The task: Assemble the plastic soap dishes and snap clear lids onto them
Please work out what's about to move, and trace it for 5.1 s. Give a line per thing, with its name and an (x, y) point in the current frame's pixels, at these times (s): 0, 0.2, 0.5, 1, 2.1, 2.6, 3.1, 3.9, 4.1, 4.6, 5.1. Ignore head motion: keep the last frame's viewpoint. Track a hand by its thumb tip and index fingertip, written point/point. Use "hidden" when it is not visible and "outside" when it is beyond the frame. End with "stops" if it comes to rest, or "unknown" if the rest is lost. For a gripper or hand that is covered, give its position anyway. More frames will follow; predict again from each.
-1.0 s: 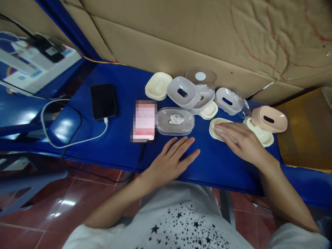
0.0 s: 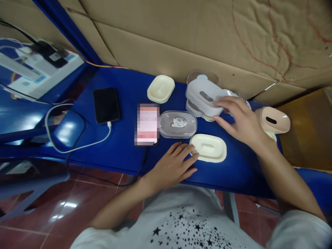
cream soap dish base: (209, 148) (205, 153) (198, 159) hidden hidden hidden hidden hidden hidden hidden hidden
gray slotted soap dish: (205, 96) (226, 125) (215, 154) (206, 152) (203, 159) (203, 159) (204, 161) (205, 160) (204, 160) stops
clear lid with sticker: (203, 76) (203, 76) (203, 76) (203, 76) (201, 79) (217, 75) (214, 148) (207, 155) (206, 156) (203, 156) (202, 157)
left hand: (196, 169)/(198, 156) (195, 166)/(195, 156) (196, 168)/(201, 146) (194, 165)/(199, 151) (197, 175)/(195, 160) (197, 175)/(196, 161) (197, 175)/(200, 147) (198, 175)/(202, 147) stops
right hand: (216, 120)/(212, 105) (234, 147)/(239, 132) (227, 172)/(224, 162) (217, 172)/(214, 159) (208, 84)/(211, 68) (225, 80)/(222, 79) (226, 153)/(223, 152) (213, 167)/(210, 163) (209, 172)/(209, 163) (204, 177)/(204, 166) (203, 177)/(202, 170)

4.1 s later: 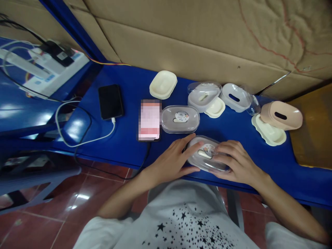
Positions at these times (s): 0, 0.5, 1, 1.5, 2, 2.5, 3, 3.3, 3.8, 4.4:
gray slotted soap dish: (206, 156) (205, 155) (204, 157) (206, 153) (211, 141) (212, 137) (212, 136) (212, 137) (212, 137) (210, 128)
clear lid with sticker: (208, 151) (206, 151) (205, 153) (207, 150) (214, 138) (215, 133) (215, 133) (215, 133) (215, 134) (212, 123)
left hand: (200, 171)/(204, 142) (199, 170)/(203, 142) (198, 169)/(205, 143) (199, 167)/(205, 142) (178, 121)/(185, 103) (169, 95)/(164, 83) (163, 95)/(159, 83) stops
right hand: (211, 168)/(212, 159) (206, 173)/(206, 162) (206, 174)/(204, 166) (208, 169)/(205, 159) (214, 155)/(213, 143) (214, 151)/(214, 138) (214, 151)/(213, 137) (214, 151)/(213, 137) (214, 151)/(213, 137) (210, 141)/(210, 126)

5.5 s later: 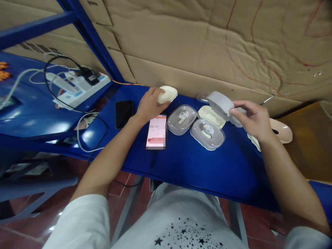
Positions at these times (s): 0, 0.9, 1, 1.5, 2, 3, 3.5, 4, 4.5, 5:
cream soap dish base: (167, 95) (185, 174) (184, 173) hidden hidden hidden hidden hidden hidden hidden
gray slotted soap dish: (222, 105) (206, 166) (204, 166) (193, 165) (192, 161) (193, 164) (192, 165) (194, 166) (193, 161) (195, 153)
clear lid with sticker: (204, 97) (204, 97) (204, 97) (204, 97) (204, 97) (197, 163) (195, 164) (197, 165) (197, 159) (198, 151)
left hand: (168, 103)/(164, 92) (190, 187)/(195, 154) (189, 185)/(193, 153) (189, 186)/(191, 153) (185, 179)/(188, 151) (186, 183)/(181, 144) (187, 183)/(187, 148) (188, 184)/(192, 156) (188, 178)/(191, 151) (191, 167)/(193, 144)
right hand: (228, 112)/(227, 106) (208, 184)/(200, 181) (205, 184)/(197, 181) (194, 184)/(184, 178) (218, 119)/(216, 104) (202, 179)/(201, 163) (198, 180)/(194, 164) (218, 171)/(217, 152) (238, 131)/(246, 118) (224, 137)/(220, 125)

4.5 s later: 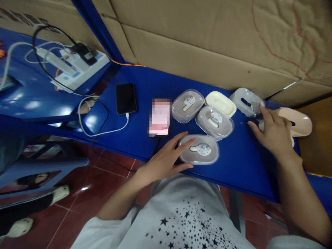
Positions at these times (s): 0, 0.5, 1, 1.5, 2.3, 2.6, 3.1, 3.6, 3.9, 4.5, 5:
gray slotted soap dish: (198, 150) (200, 142) (201, 141) (202, 137) (207, 130) stops
clear lid with sticker: (202, 149) (204, 140) (205, 140) (205, 135) (210, 129) stops
gray slotted soap dish: (246, 102) (246, 102) (246, 102) (244, 101) (208, 168) (202, 163) (199, 159) (199, 160) (200, 160) (206, 167) (214, 172)
cream soap dish base: (280, 139) (280, 139) (280, 139) (280, 139) (280, 139) (280, 139) (280, 139) (280, 139) (275, 145) (238, 169) hidden
clear lid with sticker: (256, 105) (256, 105) (256, 105) (256, 105) (256, 105) (256, 105) (247, 118) (249, 120) stops
left hand: (191, 166)/(196, 140) (195, 156)/(199, 133) (194, 155)/(203, 137) (186, 145)/(202, 138) (188, 182)/(205, 166) (194, 181)/(196, 162) (188, 173)/(194, 161) (188, 172)/(194, 160) (190, 173)/(195, 161) (195, 185)/(200, 168) (207, 191)/(210, 170)
right hand: (249, 122)/(260, 107) (232, 127)/(229, 114) (246, 116)/(249, 103) (242, 106)/(244, 104) (207, 183)/(198, 178) (222, 164)/(217, 152) (241, 131)/(243, 118) unknown

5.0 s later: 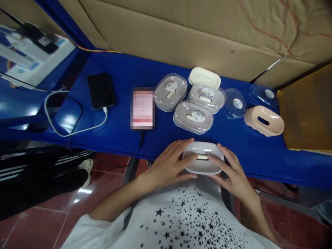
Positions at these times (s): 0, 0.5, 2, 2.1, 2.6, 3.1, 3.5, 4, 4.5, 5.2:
gray slotted soap dish: (203, 158) (196, 150) (194, 151) (194, 151) (195, 151) (187, 147) (202, 122) stops
clear lid with sticker: (235, 103) (235, 103) (197, 150) (197, 150) (198, 150) (191, 145) (206, 119) (208, 119) stops
cream soap dish base: (204, 77) (204, 77) (204, 77) (204, 77) (204, 77) (216, 81) (249, 113) (197, 149) (191, 155) hidden
pink slotted soap dish: (265, 121) (265, 121) (265, 121) (265, 121) (265, 121) (265, 121) (265, 121) (265, 121) (260, 132) (193, 150)
left hand: (196, 176)/(198, 157) (185, 163)/(193, 149) (185, 167)/(186, 135) (185, 167)/(187, 136) (185, 167)/(189, 141) (176, 163)/(178, 138) (192, 136)/(194, 114) (175, 155)/(189, 147) (180, 167)/(183, 153) (189, 168)/(187, 139)
right hand: (212, 172)/(212, 156) (205, 164)/(199, 152) (204, 165)/(193, 152) (205, 165)/(195, 152) (218, 161)/(210, 137) (222, 101)/(219, 93) (252, 135)/(252, 129) (241, 128)/(237, 114) (257, 146)/(257, 132) (200, 165)/(191, 157)

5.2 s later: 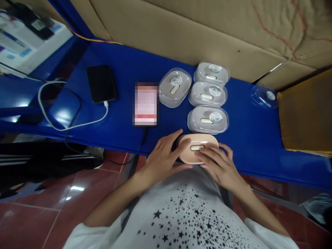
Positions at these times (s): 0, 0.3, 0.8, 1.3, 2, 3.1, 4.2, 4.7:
gray slotted soap dish: (175, 89) (175, 89) (175, 89) (175, 89) (175, 89) (175, 89) (187, 88) (196, 92)
gray slotted soap dish: (208, 95) (208, 95) (208, 95) (208, 95) (208, 95) (241, 98) (248, 89) (248, 89)
clear lid with sticker: (212, 92) (212, 92) (212, 92) (212, 92) (212, 92) (246, 94) (253, 84) (253, 84)
gray slotted soap dish: (208, 121) (208, 121) (208, 121) (208, 121) (207, 120) (270, 110) stops
clear lid with sticker: (212, 118) (212, 118) (212, 118) (212, 118) (212, 118) (274, 108) stops
pink slotted soap dish: (198, 148) (198, 149) (199, 149) (197, 153) (196, 151) (211, 118) (208, 117) (221, 112)
clear lid with sticker: (265, 96) (265, 96) (260, 116) (201, 152) (199, 151) (215, 116) (228, 96) (228, 96)
left hand: (192, 167)/(191, 138) (193, 166)/(192, 138) (192, 166)/(192, 139) (191, 169)/(188, 134) (188, 167)/(187, 136) (202, 130)/(200, 102) (185, 103)/(185, 91) (188, 98)/(192, 94)
right hand: (203, 163)/(197, 155) (249, 127)/(255, 110) (253, 127)/(265, 109) (201, 170)/(201, 150) (216, 150)/(216, 128) (237, 112)/(244, 94) (206, 130)/(204, 117) (223, 124)/(219, 115)

